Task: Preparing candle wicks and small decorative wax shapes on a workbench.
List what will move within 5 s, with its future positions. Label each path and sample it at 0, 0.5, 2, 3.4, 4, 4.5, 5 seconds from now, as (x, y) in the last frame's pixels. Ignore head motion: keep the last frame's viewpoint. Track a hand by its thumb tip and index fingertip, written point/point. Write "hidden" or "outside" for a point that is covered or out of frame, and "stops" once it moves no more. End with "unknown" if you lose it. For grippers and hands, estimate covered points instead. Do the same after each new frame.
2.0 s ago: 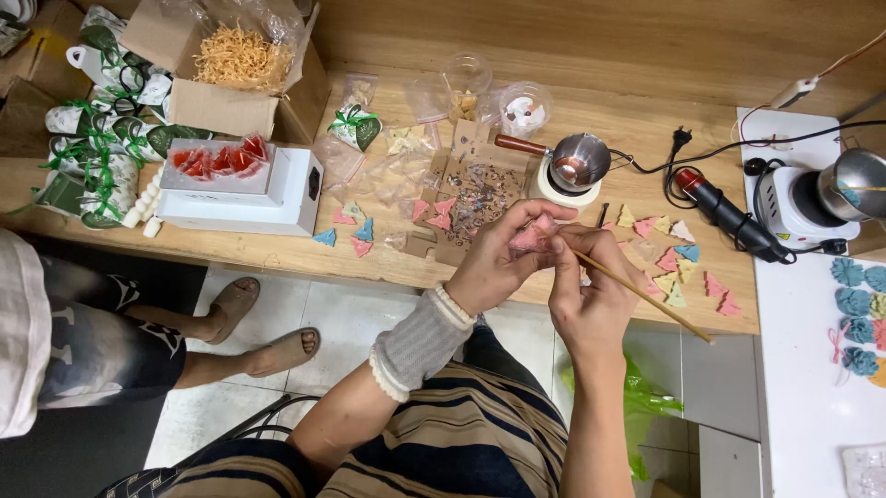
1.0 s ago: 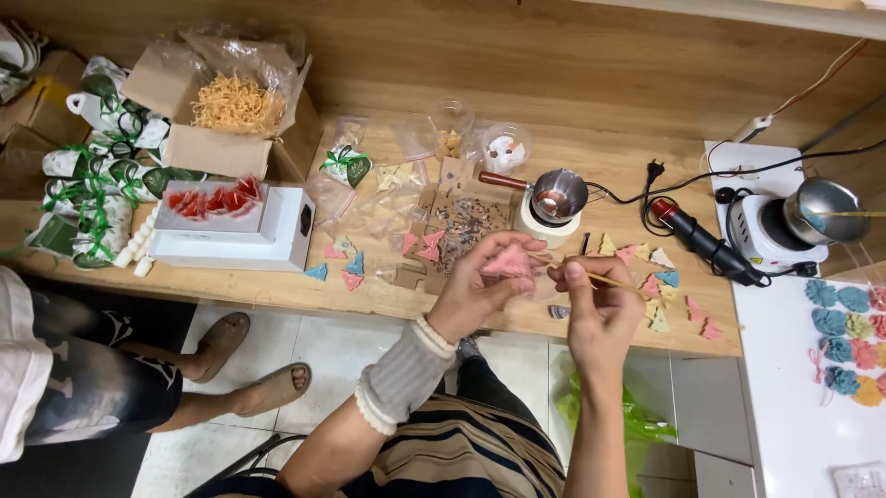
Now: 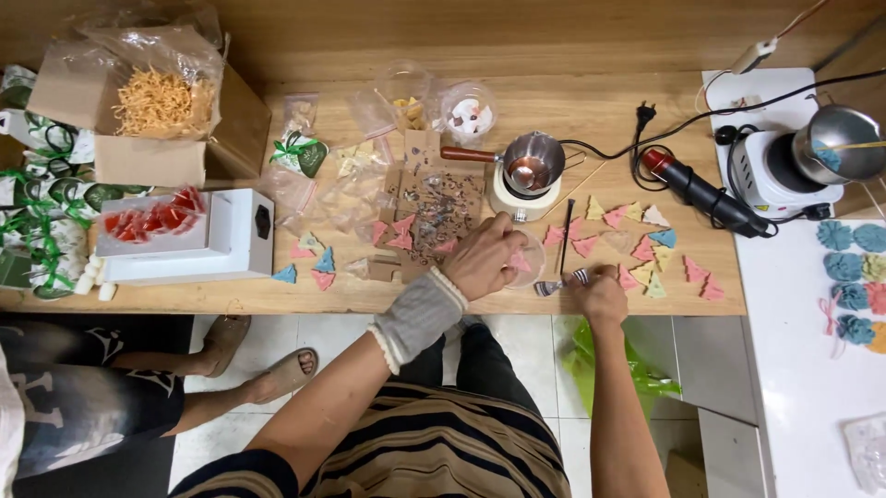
small glitter bottle with silver neck: (565, 284) (625, 261) (558, 271) (564, 258) (567, 257) (613, 260) (580, 283)
left hand: (513, 274)/(521, 244) (513, 275)/(522, 233) (520, 278)/(525, 218) (520, 274)/(533, 225) (520, 272)/(539, 238) (530, 265)/(532, 232) (510, 233)/(533, 251)
right hand: (570, 277)/(602, 274) (638, 259)/(632, 268) (592, 266)/(592, 280) (589, 241)/(597, 257) (596, 241)/(604, 254) (635, 255)/(639, 270) (603, 288)/(621, 290)

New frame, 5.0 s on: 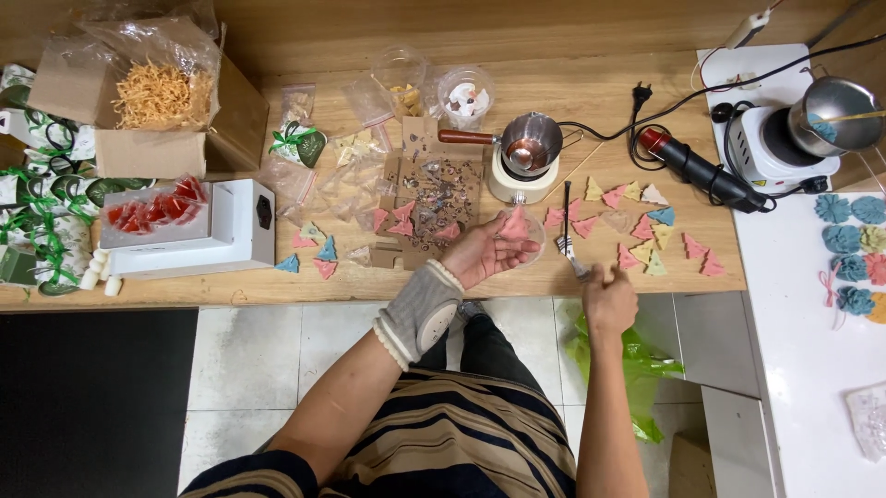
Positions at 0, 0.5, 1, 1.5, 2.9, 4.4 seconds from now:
pink tree-shaped wax piece: (514, 225) (536, 225) (538, 222) (518, 228) (513, 223) (534, 226)
left hand: (503, 213)/(526, 231) (515, 214)/(527, 214) (518, 214)/(524, 205) (513, 229)/(520, 216) (515, 221)/(511, 204) (477, 185)/(487, 194)
right hand: (597, 266)/(616, 267) (552, 232)/(553, 219) (554, 228)/(555, 216) (535, 226)/(532, 221) (523, 234)/(526, 229) (539, 233)/(538, 236)

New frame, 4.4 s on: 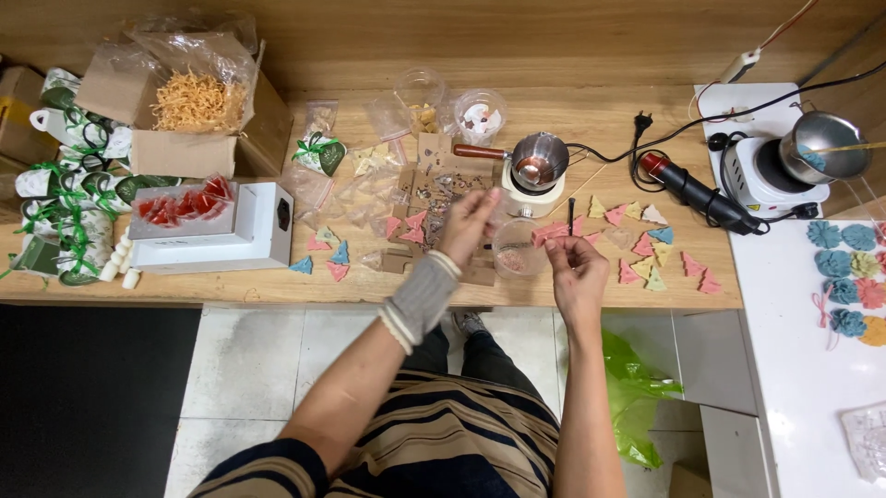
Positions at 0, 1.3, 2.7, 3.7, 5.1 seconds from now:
pink tree-shaped wax piece: (545, 235) (519, 244) (519, 243) (518, 261) (512, 254)
small glitter bottle with silver neck: hidden hidden (606, 278) (556, 243) (553, 240)
left hand: (494, 196)/(502, 205) (498, 237)/(516, 246) (503, 240)/(518, 223) (513, 248)/(527, 243) (506, 239)/(520, 246)
right hand: (550, 242)/(549, 246) (529, 249)/(530, 250) (611, 269)/(617, 271) (558, 233)/(553, 231) (560, 229)/(552, 234)

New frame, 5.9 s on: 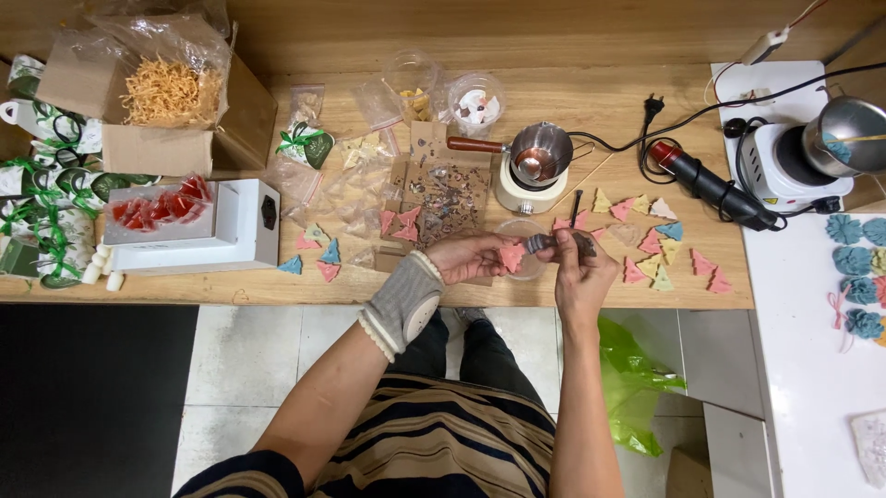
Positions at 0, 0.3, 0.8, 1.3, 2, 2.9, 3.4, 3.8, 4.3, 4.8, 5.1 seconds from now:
small glitter bottle with silver neck: (556, 243) (559, 240) (560, 232) (565, 232) (556, 241) (576, 240) (567, 251) (547, 253) stops
left hand: (505, 240)/(523, 244) (504, 237)/(522, 241) (504, 239)/(519, 241) (501, 238)/(517, 239) (509, 254)/(525, 236) (511, 259)/(527, 235) (510, 227)/(514, 230) (503, 218)/(521, 231) (508, 221)/(524, 222) (509, 225)/(523, 226) (501, 224)/(520, 222)
right hand: (561, 230)/(553, 232) (569, 226)/(558, 226) (565, 221)/(556, 220) (572, 218)/(565, 221) (558, 227)/(550, 227) (585, 226)/(572, 237) (569, 247)/(564, 246) (548, 250)/(547, 249) (546, 251)/(544, 255) stops

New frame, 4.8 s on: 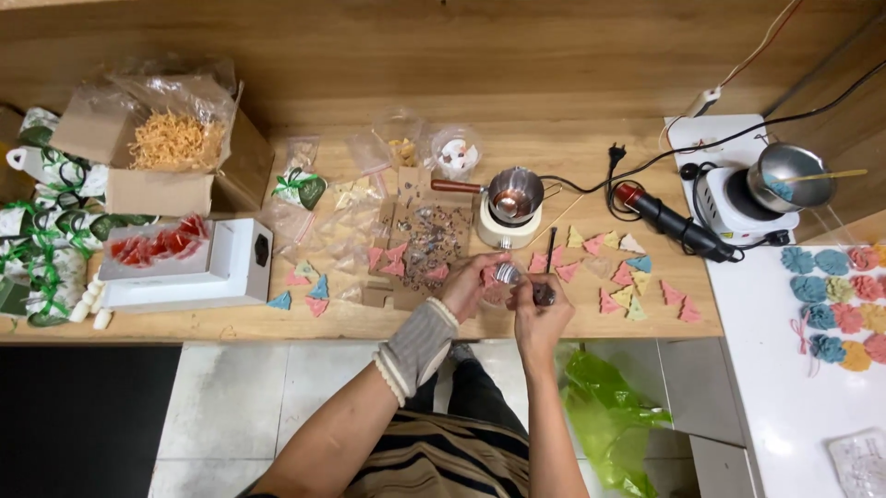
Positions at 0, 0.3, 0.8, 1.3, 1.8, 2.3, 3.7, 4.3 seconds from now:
small glitter bottle with silver neck: (523, 282) (526, 283) (531, 283) (522, 285) (528, 289) (529, 290) (537, 286) (542, 284)
left hand: (494, 256)/(508, 257) (487, 254)/(505, 254) (488, 253)/(505, 255) (486, 241)/(503, 263) (475, 238)/(496, 265) (482, 234)/(502, 265) (486, 233)/(505, 262) (490, 233)/(515, 253)
right hand: (525, 278)/(522, 281) (528, 278)/(527, 282) (530, 274)/(528, 276) (517, 278)/(515, 279) (530, 283)/(528, 285) (527, 283)/(524, 286) (537, 279)/(536, 282) (546, 279)/(543, 275)

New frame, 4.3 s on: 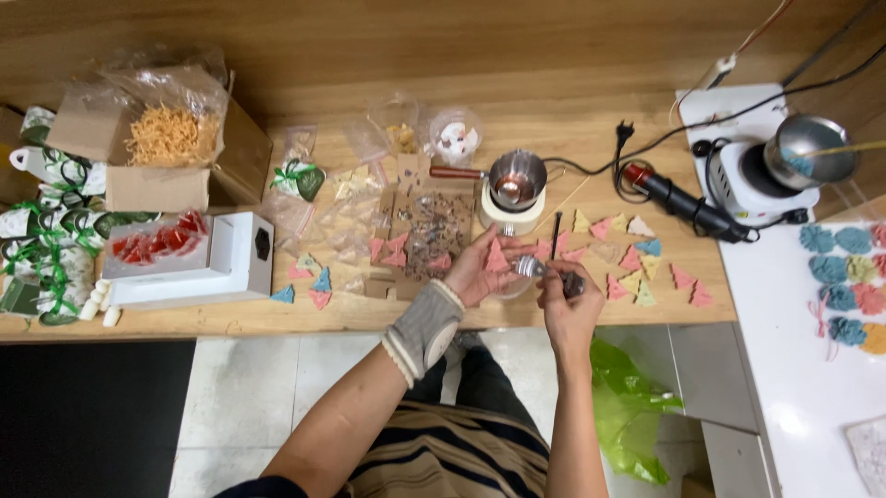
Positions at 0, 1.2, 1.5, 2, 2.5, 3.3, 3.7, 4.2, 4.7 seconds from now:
pink tree-shaped wax piece: (497, 257) (501, 271) (498, 275) hidden hidden (497, 280) stops
small glitter bottle with silver neck: (548, 274) (574, 302) (558, 304) hidden hidden hidden hidden hidden hidden
left hand: (493, 222)/(520, 242) (505, 250)/(513, 235) (506, 256)/(514, 246) (506, 274)/(520, 261) (508, 250)/(514, 243) (473, 240)/(484, 217) (449, 307)/(450, 305) (448, 304)/(446, 281) (418, 305)/(418, 291)
right hand: (552, 269)/(549, 265) (584, 308)/(579, 295) (567, 304)/(567, 304) (534, 285)/(535, 274) (544, 256)/(553, 232) (579, 242)/(579, 222) (600, 316)/(584, 332) (553, 302)/(557, 292) (535, 287)/(535, 279)

